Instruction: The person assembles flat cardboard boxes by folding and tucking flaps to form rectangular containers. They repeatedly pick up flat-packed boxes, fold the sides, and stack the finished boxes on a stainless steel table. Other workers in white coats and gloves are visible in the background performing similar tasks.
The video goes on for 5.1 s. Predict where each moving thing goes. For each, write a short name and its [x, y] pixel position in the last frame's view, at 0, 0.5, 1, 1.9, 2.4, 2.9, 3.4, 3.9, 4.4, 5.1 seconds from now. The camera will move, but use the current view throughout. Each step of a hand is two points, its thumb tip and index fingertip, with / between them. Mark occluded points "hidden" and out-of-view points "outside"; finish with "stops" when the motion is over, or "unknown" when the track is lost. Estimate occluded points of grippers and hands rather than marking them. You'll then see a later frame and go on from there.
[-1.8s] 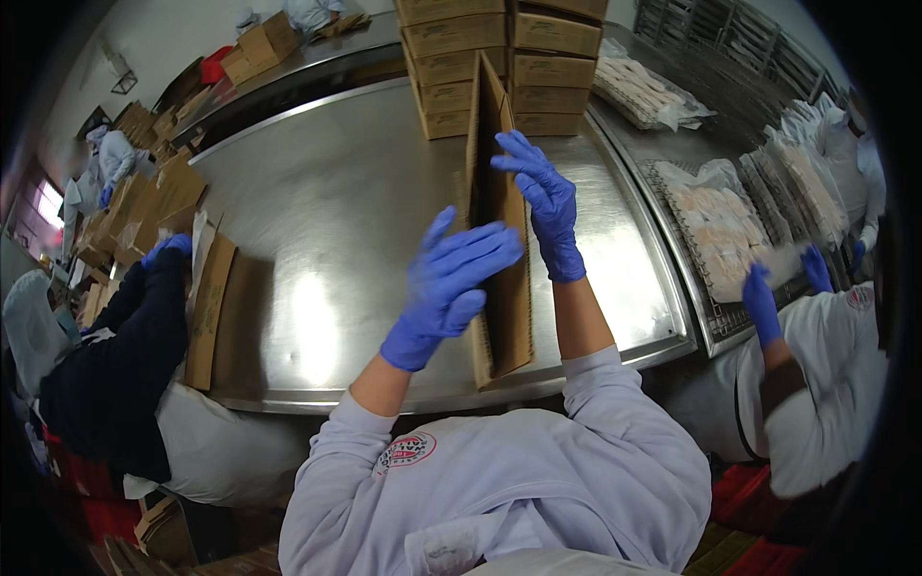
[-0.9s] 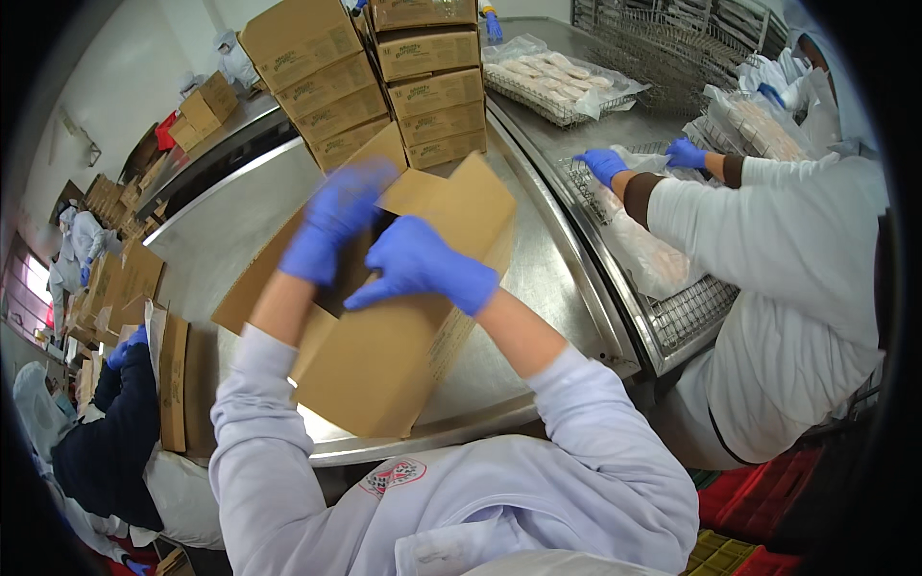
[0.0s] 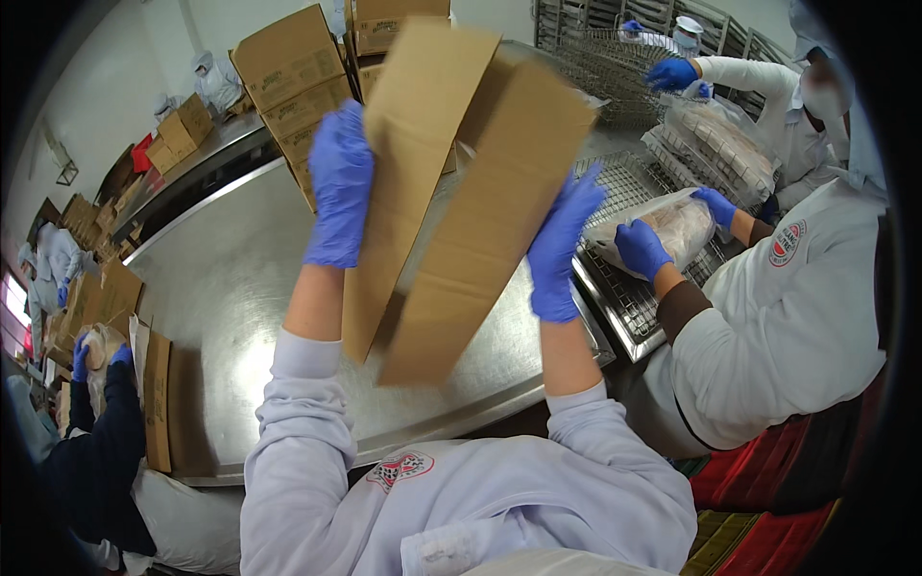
brown cardboard box: [454, 202] [502, 267] [479, 288] [193, 362] [170, 368] stops
brown cardboard box: hidden hidden hidden hidden hidden hidden [178, 334] [258, 474] [310, 353] [333, 339]
left hand: [361, 124]/[358, 135] [430, 298]/[457, 286] [422, 280]/[444, 294] [176, 500]/[157, 499] outside/[254, 575] outside [215, 475]/[198, 456] [271, 513]/[311, 428] [390, 306]/[393, 282] [271, 222]/[270, 219]
right hand: [602, 190]/[567, 152] [591, 281]/[563, 275] [545, 303]/[539, 295] [202, 445]/[182, 417] unknown

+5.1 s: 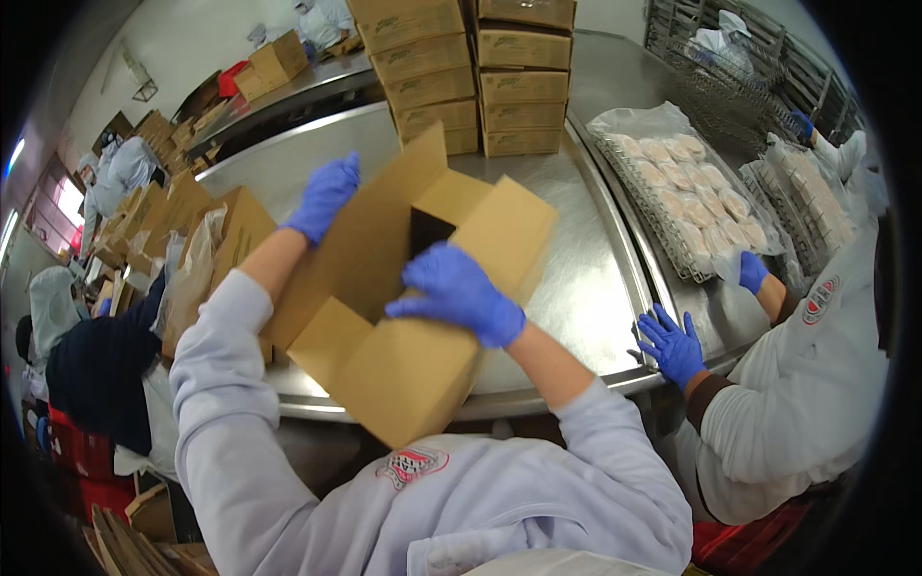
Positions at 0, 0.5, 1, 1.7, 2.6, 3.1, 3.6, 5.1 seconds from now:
brown cardboard box: [418, 288] [446, 302] [574, 210] [564, 260] stops
brown cardboard box: hidden hidden hidden hidden hidden hidden [246, 425] [322, 331]
left hand: [371, 160]/[368, 157] [437, 190]/[415, 165] [435, 192]/[467, 176] [391, 314]/[412, 314] outside/[270, 556] outside [275, 479]/[259, 468] [238, 215]/[239, 213]
right hand: [397, 317]/[427, 293] [501, 280]/[517, 248] [748, 250]/[681, 218] [443, 243]/[428, 212] unknown

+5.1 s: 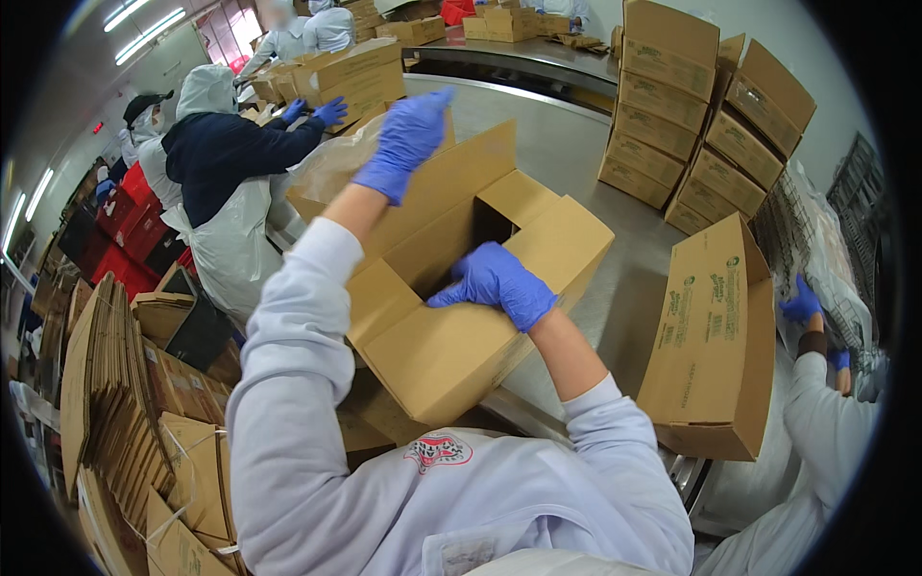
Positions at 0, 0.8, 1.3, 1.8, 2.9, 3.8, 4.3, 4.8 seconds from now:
brown cardboard box: [468, 274] [511, 297] [622, 291] [633, 278] stops
brown cardboard box: [180, 547] [180, 547] [180, 547] [180, 547] [101, 507] [402, 258] [343, 232] [383, 216]
brown cardboard box: hidden hidden hidden hidden hidden [413, 266] [378, 240] [378, 240]
left hand: [449, 128]/[449, 126] [501, 184]/[487, 159] [558, 268]/[572, 273] [461, 319]/[478, 318] [197, 438]/[188, 398] [345, 304]/[337, 288] [258, 247]/[344, 218] [387, 246]/[385, 243]
right hand: [439, 298]/[473, 272] [632, 283]/[673, 270] [651, 362]/[715, 315] [415, 313]/[437, 227] [111, 335]/[102, 321] [445, 316]/[470, 283] [368, 243]/[371, 164] [431, 251]/[464, 211]

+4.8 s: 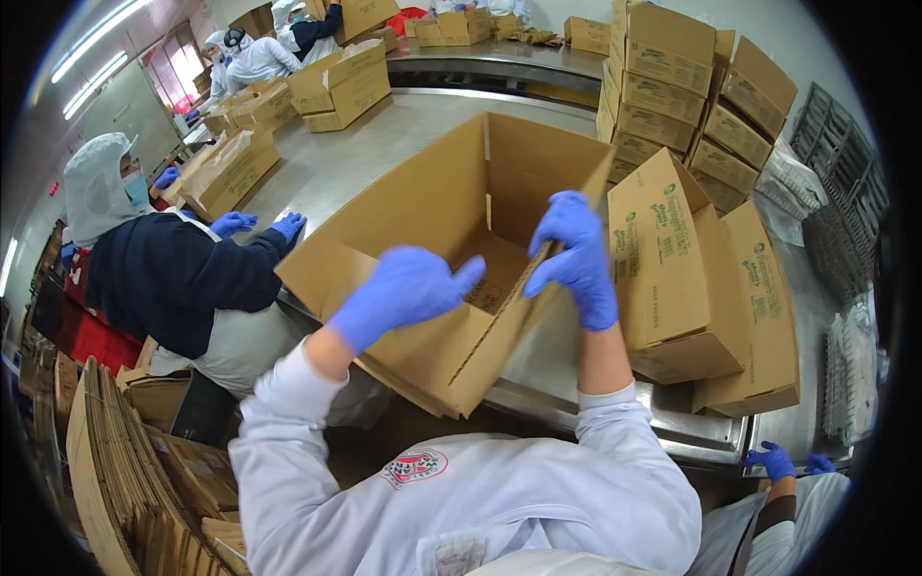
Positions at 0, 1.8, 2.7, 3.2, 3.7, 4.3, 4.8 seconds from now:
brown cardboard box: [454, 259] [762, 99] [712, 228] [668, 236] [691, 225] stops
brown cardboard box: [490, 281] [490, 281] [490, 281] [490, 281] [491, 288] [593, 410] [520, 300]
left hand: [452, 290]/[442, 286] outside [656, 218]/[649, 214] [577, 300]/[560, 268] [456, 264]/[453, 236] [459, 375]/[483, 319] [495, 322]/[480, 321]

